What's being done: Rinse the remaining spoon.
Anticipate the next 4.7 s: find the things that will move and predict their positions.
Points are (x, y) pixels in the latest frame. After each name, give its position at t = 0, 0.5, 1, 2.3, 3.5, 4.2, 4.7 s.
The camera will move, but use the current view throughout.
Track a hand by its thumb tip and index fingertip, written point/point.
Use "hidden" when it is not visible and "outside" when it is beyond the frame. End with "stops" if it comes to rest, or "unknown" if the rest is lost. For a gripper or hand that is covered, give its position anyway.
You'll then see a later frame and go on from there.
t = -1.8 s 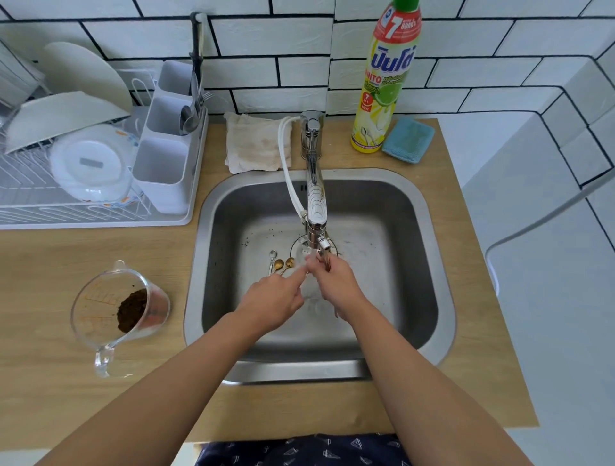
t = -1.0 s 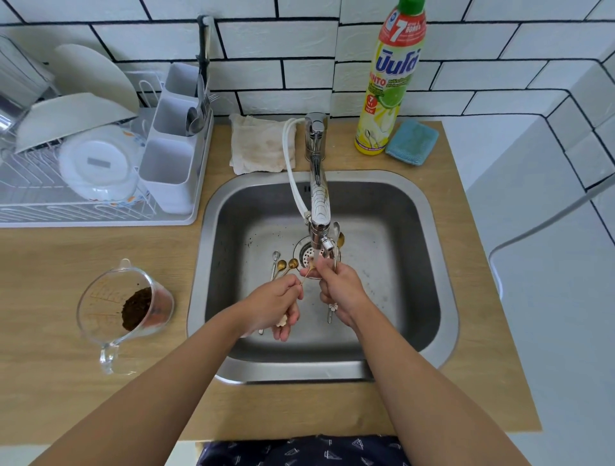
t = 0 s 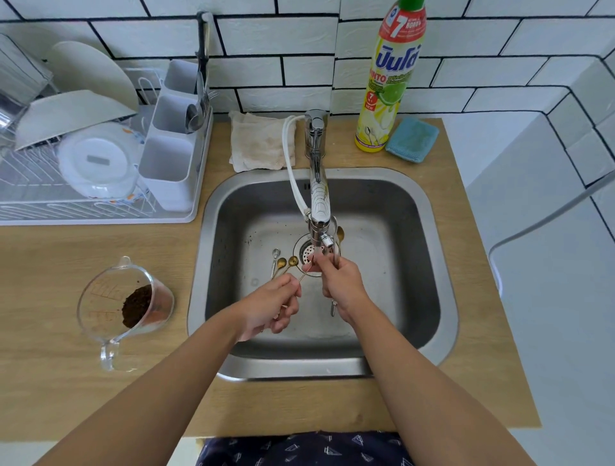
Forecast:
bunch of small spoons: (335, 264) (334, 266) (374, 256) (373, 247) (346, 254) (350, 252) (345, 257)
gold flower-handled teaspoon: (301, 278) (304, 272) (340, 254) (337, 247) (315, 260) (312, 262) (310, 268)
left hand: (297, 281)/(300, 296) (303, 273)/(305, 289) (318, 248)/(321, 260) (321, 263)/(333, 265) (310, 263)/(306, 279) (301, 276)/(299, 287) (301, 273)/(301, 288)
right hand: (316, 251)/(309, 261) (310, 253)/(309, 263) (359, 243)/(350, 253) (351, 234)/(351, 243) (317, 250)/(319, 253) (315, 253)/(322, 252) (314, 257)/(321, 258)

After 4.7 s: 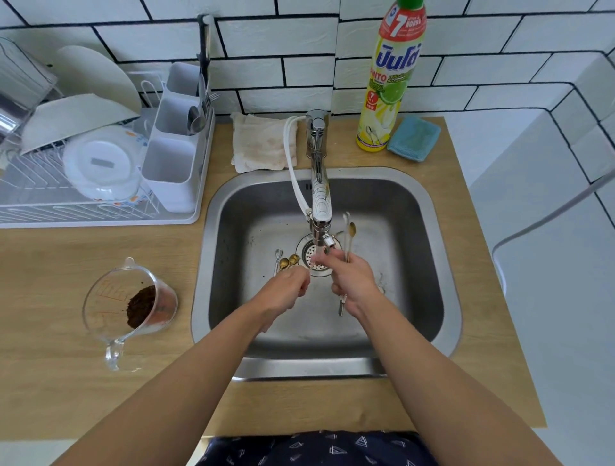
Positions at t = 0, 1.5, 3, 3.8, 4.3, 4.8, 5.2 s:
bunch of small spoons: (347, 257) (342, 259) (369, 240) (334, 260) (345, 267) (331, 272) (333, 268)
gold flower-handled teaspoon: (312, 268) (307, 277) (340, 251) hidden hidden hidden hidden
gold flower-handled teaspoon: (290, 264) (290, 264) (290, 264) (290, 264) (308, 270) (304, 275) (304, 285)
left hand: (303, 273)/(303, 288) (298, 289)/(298, 300) (327, 260)/(331, 257) (264, 289)/(266, 287) (299, 281)/(305, 287) (301, 280)/(307, 286) (302, 278)/(314, 291)
right hand: (316, 257)/(323, 258) (311, 258)/(324, 252) (364, 230)/(353, 240) (322, 250)/(327, 263) (316, 266)/(324, 258) (305, 260)/(309, 269) (312, 254)/(313, 267)

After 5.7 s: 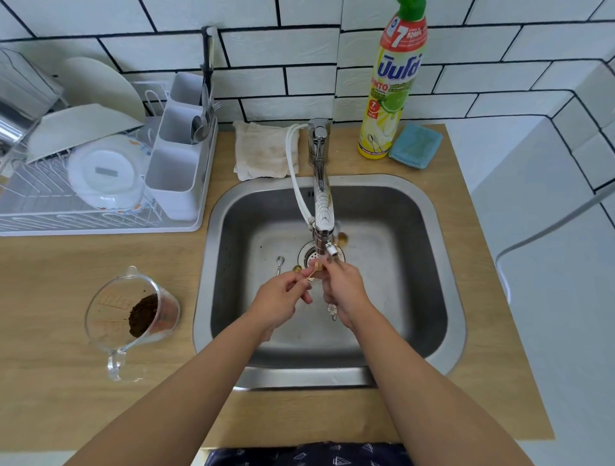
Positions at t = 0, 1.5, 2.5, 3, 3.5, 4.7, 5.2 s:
bunch of small spoons: (334, 276) (382, 256) (380, 256) (348, 270) (343, 271) (334, 279) (351, 262)
gold flower-handled teaspoon: (307, 279) (342, 259) (339, 255) (318, 270) (310, 279) (309, 286) (315, 287)
left hand: (305, 280)/(310, 289) (326, 264)/(333, 269) (322, 256)/(322, 283) (315, 266)/(317, 279) (305, 283)/(306, 291) (312, 296)/(306, 294) (315, 300)/(305, 307)
right hand: (322, 256)/(309, 265) (360, 244)/(362, 251) (352, 243)/(347, 252) (320, 263)/(323, 264) (315, 263)/(317, 271) (303, 277)/(306, 274) (322, 259)/(328, 255)

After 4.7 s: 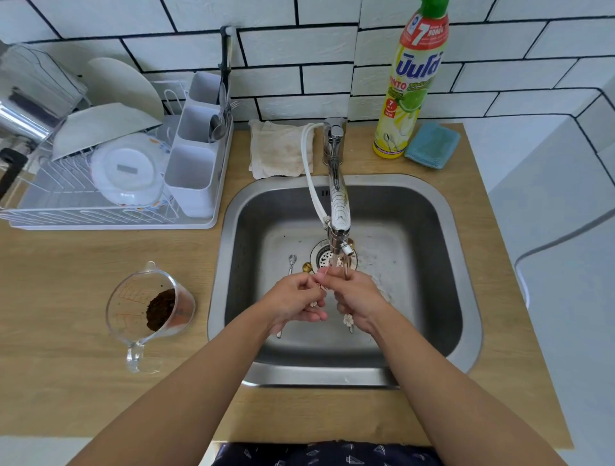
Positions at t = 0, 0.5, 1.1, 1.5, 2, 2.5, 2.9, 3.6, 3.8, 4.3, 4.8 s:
bunch of small spoons: (347, 279) (364, 262) (351, 271) (358, 261) (371, 269) (372, 271) (358, 277) (353, 274) stops
gold flower-handled teaspoon: (322, 285) (328, 286) (318, 295) (337, 277) hidden hidden hidden hidden hidden hidden hidden
gold flower-handled teaspoon: (305, 270) (305, 270) (305, 270) (305, 270) (305, 270) (289, 267) (327, 280) (327, 286) stops
left hand: (325, 295)/(319, 293) (328, 299)/(318, 306) (311, 319)/(308, 329) (338, 285)/(344, 292) (304, 280)/(294, 292) (284, 291)/(280, 291) (319, 300)/(318, 299) (320, 293)/(319, 299) (320, 295)/(316, 302) (319, 285)/(317, 298) (316, 286)/(320, 302)
right hand: (316, 276)/(319, 273) (335, 259)/(341, 254) (340, 253)/(321, 260) (363, 240)/(332, 252) (366, 249)/(345, 264) (363, 250)/(352, 260) (326, 272)/(338, 262) (337, 255)/(328, 268) (329, 264)/(335, 265) (339, 253)/(329, 261) (324, 266)/(328, 265)

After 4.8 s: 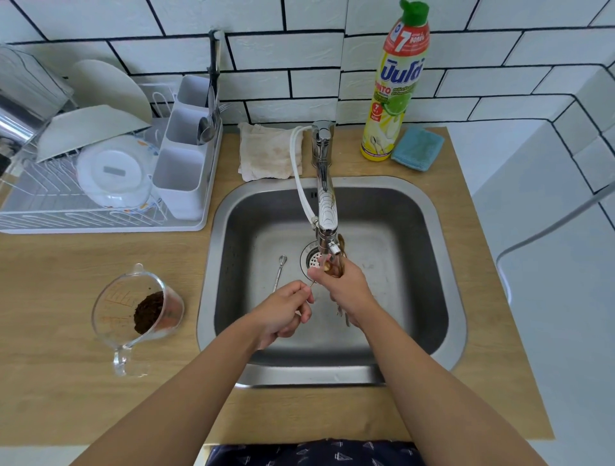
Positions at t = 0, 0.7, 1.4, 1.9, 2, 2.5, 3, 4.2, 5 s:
bunch of small spoons: (341, 274) (346, 267) (339, 277) (378, 263) (374, 264) (367, 260) (370, 260) (359, 269) (348, 273)
gold flower-handled teaspoon: (311, 285) (311, 286) (309, 282) (351, 257) (348, 257) (338, 252) (340, 255) (322, 272) (313, 276)
left hand: (305, 287)/(310, 302) (307, 287)/(308, 301) (304, 283)/(308, 301) (330, 261)/(337, 264) (339, 259)/(334, 269) (325, 258)/(328, 271) (327, 259)/(323, 283) (313, 277)/(311, 300) (304, 281)/(301, 294)
right hand: (314, 266)/(318, 265) (320, 260)/(326, 267) (320, 261)/(313, 272) (363, 245)/(355, 249) (359, 247)/(350, 251) (347, 244)/(338, 250) (348, 242)/(346, 252) (333, 254)/(329, 260) (317, 263)/(319, 265)

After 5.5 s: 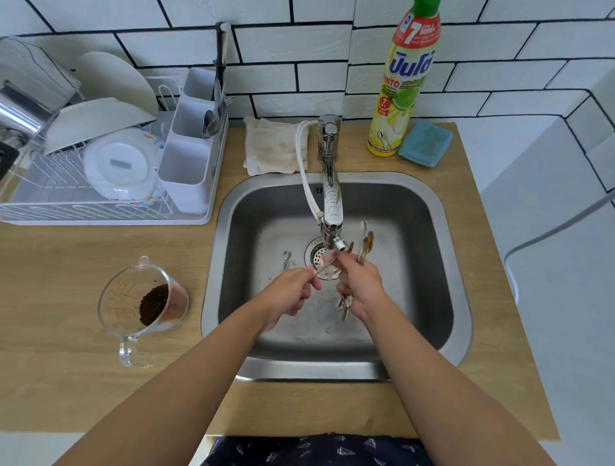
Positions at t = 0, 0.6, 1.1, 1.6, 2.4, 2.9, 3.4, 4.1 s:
bunch of small spoons: (357, 267) (354, 262) (343, 270) (367, 251) (369, 261) (368, 266) (354, 262) (348, 264)
gold flower-handled teaspoon: (324, 269) (317, 286) (308, 280) (347, 253) hidden hidden hidden hidden
slender silver spoon: (285, 263) (285, 263) (285, 263) (285, 263) (285, 263) (294, 268) (327, 276) (320, 285)
left hand: (310, 269)/(317, 287) (309, 295)/(308, 303) (297, 303)/(303, 306) (334, 258)/(336, 257) (269, 294)/(269, 288) (285, 287)/(283, 298) (309, 289)/(310, 299) (305, 292)/(305, 304)
right hand: (334, 252)/(330, 258) (334, 248)/(328, 253) (327, 250)/(314, 256) (353, 235)/(344, 241) (365, 240)/(365, 256) (352, 250)/(348, 258) (327, 256)/(335, 256) (330, 252)/(322, 261)

